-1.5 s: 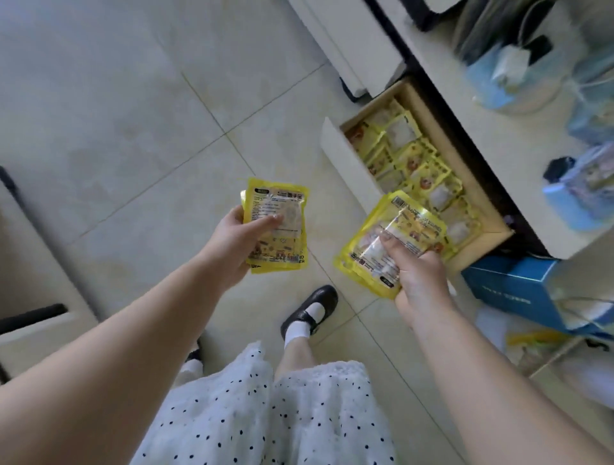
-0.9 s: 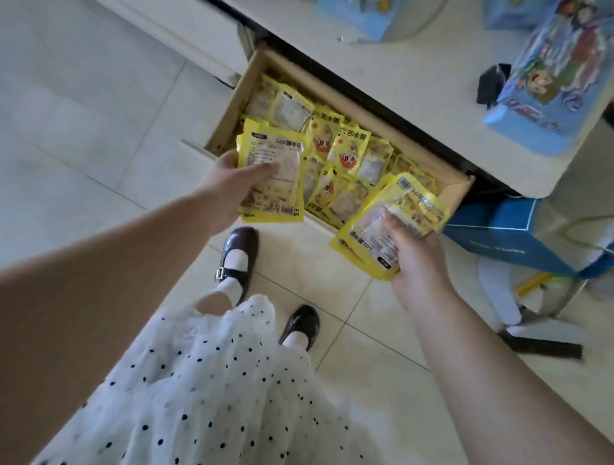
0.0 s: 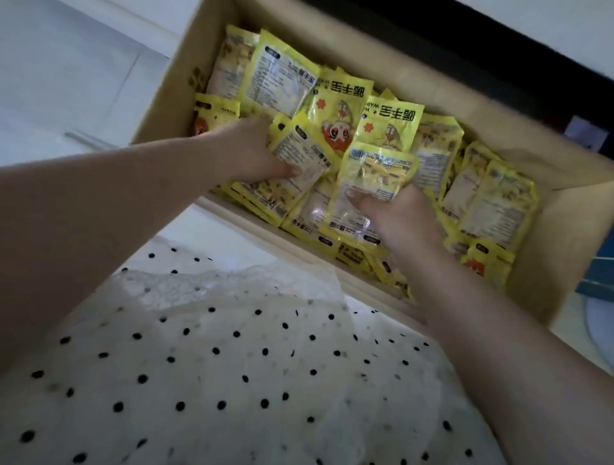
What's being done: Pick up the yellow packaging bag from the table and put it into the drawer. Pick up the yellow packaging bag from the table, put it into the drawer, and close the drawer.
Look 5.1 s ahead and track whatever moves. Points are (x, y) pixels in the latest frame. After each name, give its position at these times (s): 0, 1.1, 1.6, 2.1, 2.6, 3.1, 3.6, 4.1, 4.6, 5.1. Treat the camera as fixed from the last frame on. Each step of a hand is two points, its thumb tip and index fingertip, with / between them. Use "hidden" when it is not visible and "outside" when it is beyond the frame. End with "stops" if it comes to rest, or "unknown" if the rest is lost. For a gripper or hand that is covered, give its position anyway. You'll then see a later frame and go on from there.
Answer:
bunch of yellow packets: (286, 171) (297, 189) (294, 185) (283, 177) (289, 182) stops
bunch of yellow packets: (369, 197) (391, 236) (378, 255) (378, 255) (378, 255) hidden hidden hidden hidden hidden
left hand: (304, 171)/(271, 156) (298, 187)/(311, 132) (293, 171)/(303, 113) (287, 175)/(300, 117) (304, 155)/(289, 130) unknown
right hand: (351, 182)/(374, 202) (402, 223)/(425, 263) (338, 212)/(349, 159) (336, 213)/(349, 166) (328, 192)/(350, 148) unknown

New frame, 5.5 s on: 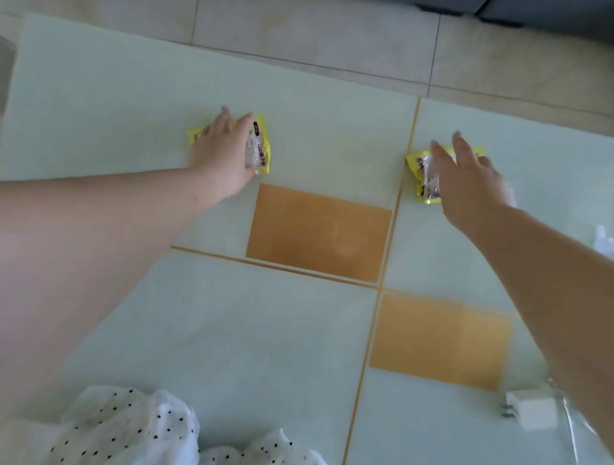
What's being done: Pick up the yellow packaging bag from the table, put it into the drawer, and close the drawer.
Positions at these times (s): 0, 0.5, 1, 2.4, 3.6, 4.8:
yellow packet: (233, 146) (247, 178) (240, 290) outside outside outside
crumpled yellow packet: (441, 174) (404, 200) (330, 300) outside outside outside
left hand: (253, 170)/(245, 116) (266, 176)/(242, 164) (251, 285)/(254, 266) outside outside outside
right hand: (453, 188)/(440, 138) (391, 198)/(411, 193) (325, 291)/(329, 283) outside outside outside

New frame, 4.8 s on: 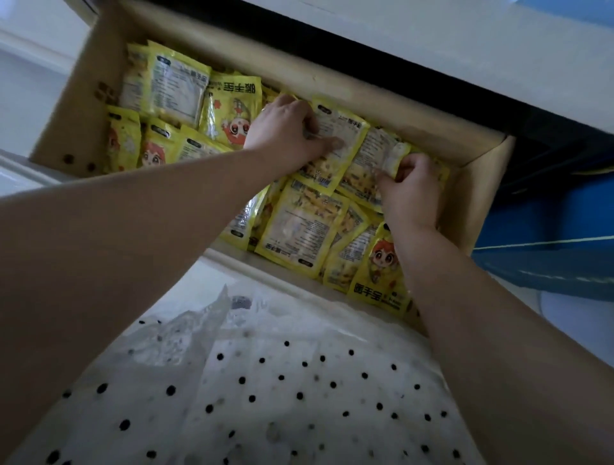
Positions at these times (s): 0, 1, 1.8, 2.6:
yellow packet: (331, 146) (310, 170) (310, 170) hidden
crumpled yellow packet: (374, 168) (367, 204) (367, 204) hidden
wooden drawer with white front: (269, 163) (266, 177) (258, 142) (303, 102)
left hand: (341, 138)/(313, 126) (229, 278)/(210, 247) (261, 206)/(244, 136) (313, 93)/outside
right hand: (377, 162)/(398, 160) (247, 310)/(265, 278) (285, 229)/(310, 162) (358, 94)/(348, 3)

